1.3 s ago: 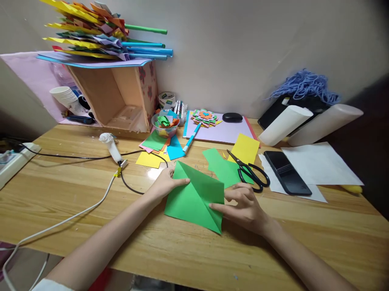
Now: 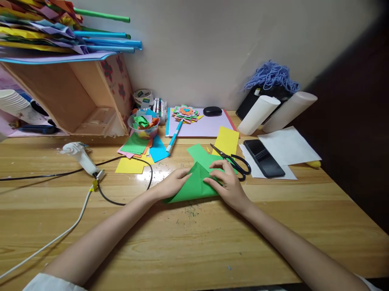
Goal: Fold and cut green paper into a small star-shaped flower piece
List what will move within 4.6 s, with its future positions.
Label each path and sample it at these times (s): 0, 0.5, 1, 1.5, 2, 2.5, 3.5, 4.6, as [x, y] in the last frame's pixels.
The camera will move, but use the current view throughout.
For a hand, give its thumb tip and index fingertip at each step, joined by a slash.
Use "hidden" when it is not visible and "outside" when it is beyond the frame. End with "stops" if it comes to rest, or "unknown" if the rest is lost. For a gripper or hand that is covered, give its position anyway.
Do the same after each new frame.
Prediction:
green square paper sheet: [196, 187] [197, 188] [198, 194] [199, 194] [201, 195] [201, 196] [209, 186] [209, 184]
left hand: [207, 179]/[213, 181] [209, 180]/[211, 190] [212, 186]/[218, 191] [210, 179]/[207, 189] [211, 180]/[207, 191] [211, 181]/[204, 193] [205, 175]/[203, 189] [204, 178]/[199, 190]
right hand: [216, 181]/[218, 183] [214, 181]/[218, 184] [216, 182]/[221, 184] [214, 183]/[220, 186] [214, 184]/[221, 187] [214, 185]/[220, 188] [222, 179]/[216, 174] [228, 169]/[229, 167]

